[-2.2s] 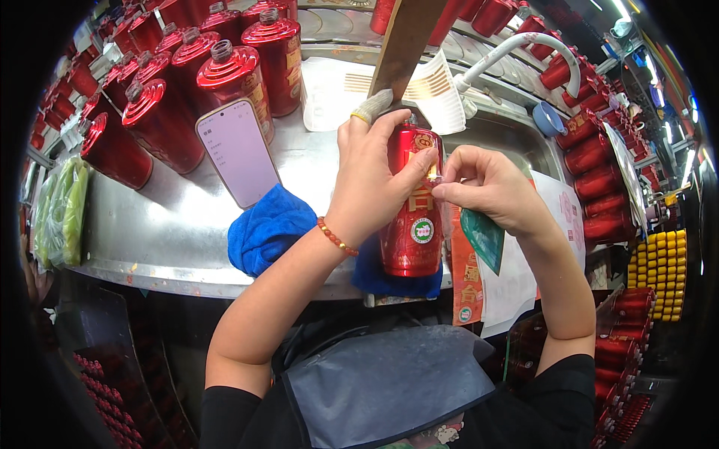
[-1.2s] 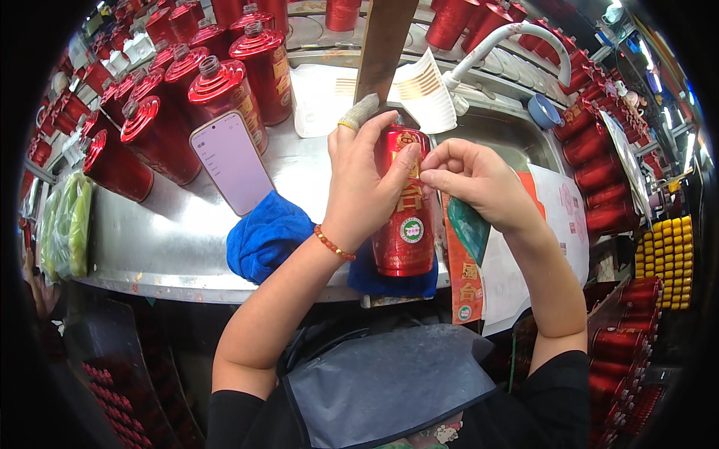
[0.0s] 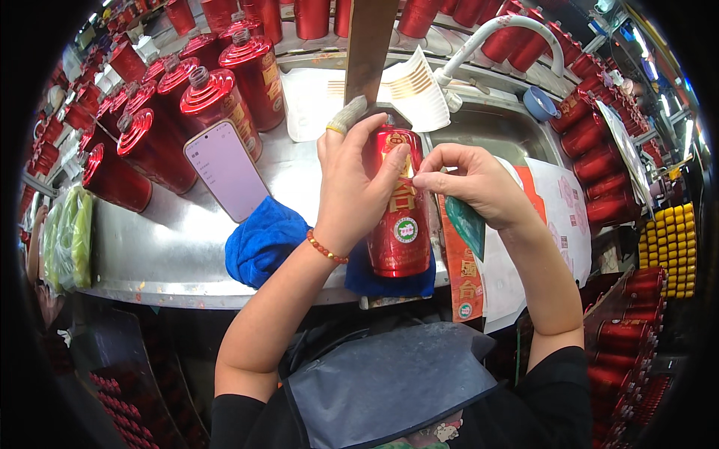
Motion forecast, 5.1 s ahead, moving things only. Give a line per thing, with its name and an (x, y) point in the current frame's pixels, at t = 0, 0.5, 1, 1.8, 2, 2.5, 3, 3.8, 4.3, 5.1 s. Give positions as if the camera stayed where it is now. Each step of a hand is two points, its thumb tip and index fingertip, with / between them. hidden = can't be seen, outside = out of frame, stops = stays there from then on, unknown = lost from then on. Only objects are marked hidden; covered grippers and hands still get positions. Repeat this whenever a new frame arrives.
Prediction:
green plastic scraper: (466, 224) (458, 219) (453, 286) (465, 271) (465, 272) (453, 280) (455, 278) (449, 276) (457, 277) (458, 280)
left hand: (402, 153)/(380, 119) (400, 148)/(377, 113) (379, 241)/(353, 188) (381, 246)/(356, 196) (375, 236)/(357, 195) (368, 230)/(357, 197) (356, 204)/(344, 172) (350, 157)/(356, 151) (361, 227)/(353, 196) (366, 237)/(356, 197)
right hand: (418, 179)/(419, 180) (427, 169)/(425, 173) (417, 246)/(417, 204) (429, 237)/(418, 203) (430, 238)/(420, 202) (419, 234)/(413, 203) (419, 237)/(412, 201) (416, 232)/(408, 197) (422, 242)/(415, 203) (420, 246)/(413, 201)

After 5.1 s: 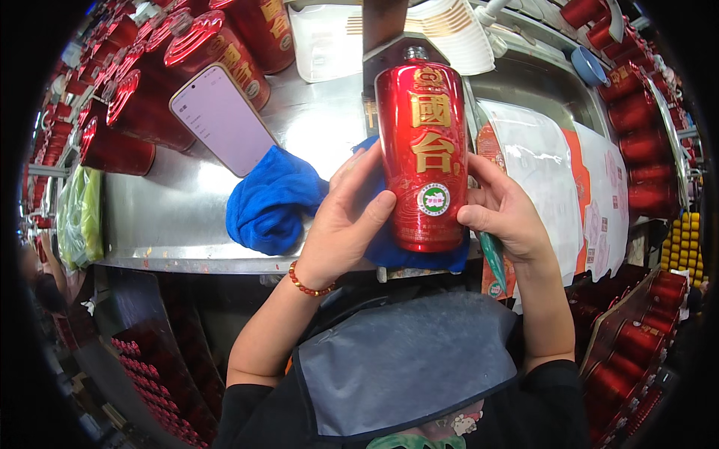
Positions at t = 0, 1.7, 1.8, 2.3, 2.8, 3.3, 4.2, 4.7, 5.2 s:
green plastic scraper: (492, 256) (487, 256) (483, 259) (481, 256) (480, 255) (491, 221) (479, 216) stops
left hand: (390, 194)/(380, 146) (411, 121)/(388, 96) (420, 142)/(395, 100) (405, 110)/(390, 90) (421, 78)/(395, 79) (392, 73)/(385, 79) (410, 80)/(388, 77) (403, 76)/(388, 76) (425, 96)/(388, 76)
right hand: (454, 211)/(447, 154) (446, 208)/(443, 150) (443, 209)/(443, 151) (445, 205)/(442, 150) (445, 197)/(440, 149) (460, 154)/(449, 128) (436, 154)/(431, 118) (440, 149)/(432, 114) (442, 147)/(434, 115)

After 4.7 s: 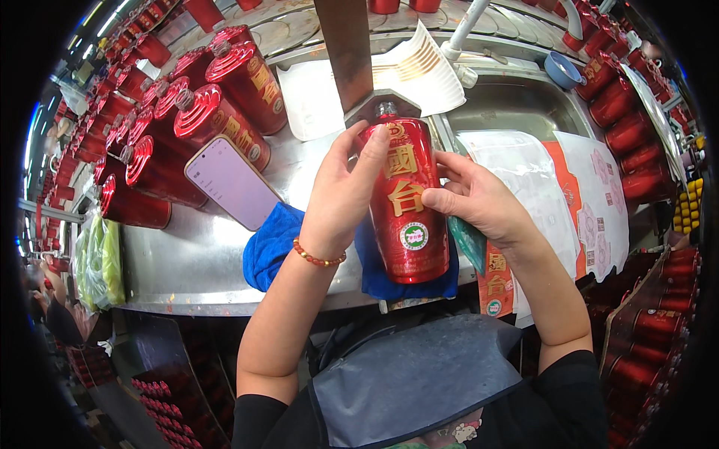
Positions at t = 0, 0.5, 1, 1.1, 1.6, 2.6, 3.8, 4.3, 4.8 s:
green plastic scraper: (467, 241) (469, 241) (472, 228) (472, 227) (469, 204) (478, 227) (494, 229) (489, 204) (502, 182)
left hand: (379, 130)/(371, 126) (400, 145)/(371, 127) (407, 167)/(375, 136) (407, 168)/(374, 136) (392, 151)/(376, 135) (398, 187)/(369, 149) (385, 236)/(366, 189) (398, 246)/(363, 188) (416, 273)/(367, 182)
right hand: (419, 190)/(414, 157) (420, 188)/(416, 157) (425, 177)/(417, 157) (425, 177)/(417, 157) (422, 147)/(423, 130) (432, 170)/(432, 141) (480, 182)/(458, 175) (485, 208)/(482, 184) (491, 211)/(486, 182)

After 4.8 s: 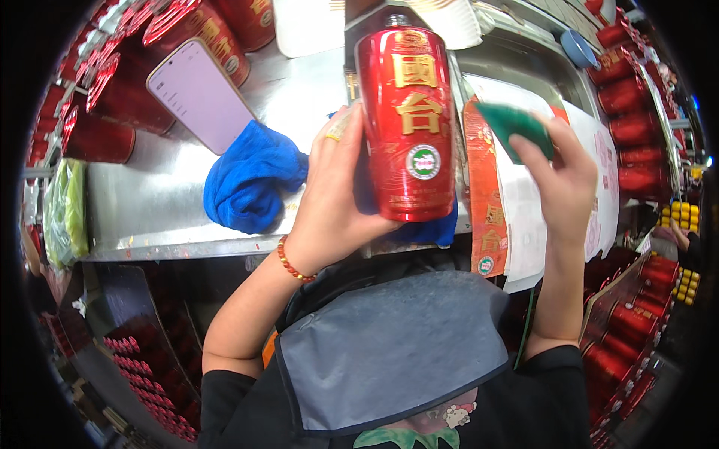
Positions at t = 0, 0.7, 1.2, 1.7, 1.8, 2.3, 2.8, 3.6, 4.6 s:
red bottle with gold lettering: (408, 121) (415, 123) (417, 122) (414, 122) (414, 122) (415, 122) (413, 120) (415, 123) (391, 122)
green plastic scraper: (515, 128) (418, 263) (516, 190) (415, 265) (452, 186) (486, 115) (427, 236) (457, 202) (494, 165)
left hand: (405, 214)/(362, 102) (433, 212)/(375, 94) (419, 146)/(361, 77) (422, 220)/(370, 96) (419, 211)/(370, 98) (415, 206)/(369, 99) (406, 214)/(363, 105) (399, 211)/(370, 106) (389, 211)/(345, 101)
right hand: (499, 156)/(497, 123) (461, 258)/(426, 241) (503, 206)/(510, 172) (458, 249)/(426, 227) (467, 221)/(436, 190) (489, 164)/(462, 126) (466, 227)/(435, 203) (487, 206)/(458, 181) (485, 167)/(483, 152)

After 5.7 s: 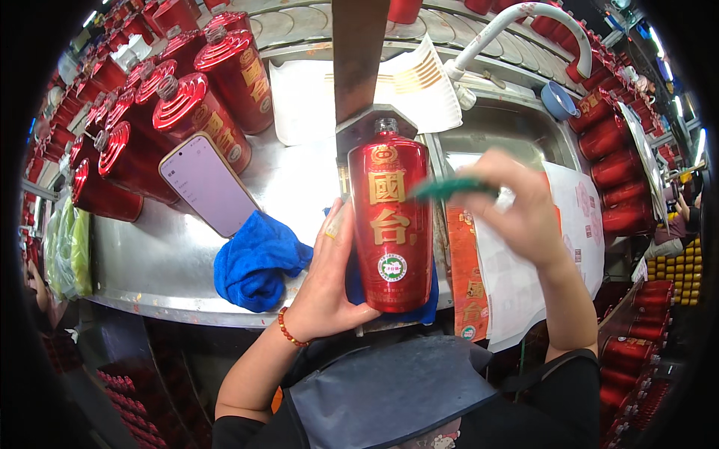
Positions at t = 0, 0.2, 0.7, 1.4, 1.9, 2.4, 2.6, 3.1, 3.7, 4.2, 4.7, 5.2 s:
green plastic scraper: (455, 189) (449, 205) (417, 254) (432, 162) (423, 146) (449, 109) (401, 273) (388, 324) (407, 337) (505, 306) (509, 282) (511, 280)
crumpled blue cloth: (257, 263) (257, 263) (257, 263) (257, 263) (257, 263) (257, 263) (257, 263) (257, 263) (257, 263) (293, 261) (422, 276) (432, 289)
right hand: (470, 181)/(466, 161) (472, 210)/(460, 186) (460, 252)/(430, 228) (441, 159)/(435, 137) (430, 161)/(422, 139) (450, 138)/(438, 117) (434, 266)/(407, 258) (417, 312)/(398, 300) (438, 319)/(418, 309) (483, 318)/(495, 295) (496, 291)/(509, 275) (501, 291)/(513, 274)

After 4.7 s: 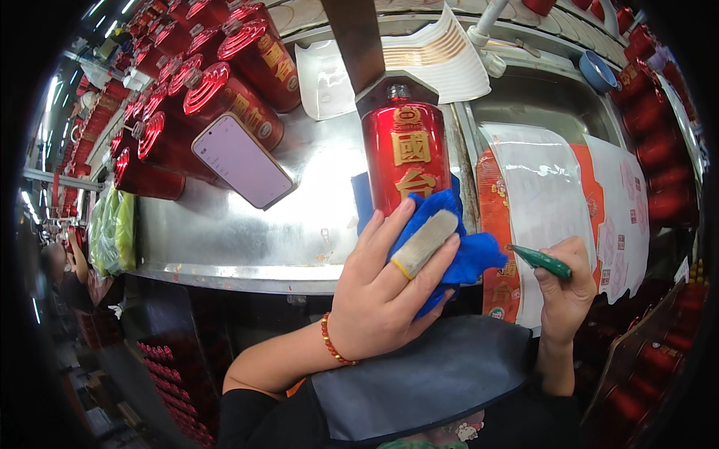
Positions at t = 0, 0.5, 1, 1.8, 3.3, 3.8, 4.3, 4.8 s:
green plastic scraper: (541, 262) (544, 259) (472, 230) (447, 279) (475, 177) (458, 184) (431, 191) (443, 147)
crumpled blue cloth: (447, 247) (455, 262) (305, 213) stops
left hand: (436, 283)/(458, 240) (459, 308)/(462, 290) (428, 283)/(367, 176) (430, 259)/(377, 167) (411, 270)/(372, 178) (415, 269)/(373, 176) (421, 271)/(376, 178) (423, 271)/(378, 178)
right hand: (528, 271)/(542, 254) (533, 271)/(546, 253) (489, 251)/(470, 224) (472, 280)/(441, 263) (482, 194)/(480, 172) (481, 188)/(465, 167) (475, 210)/(437, 172) (471, 156)/(439, 124)

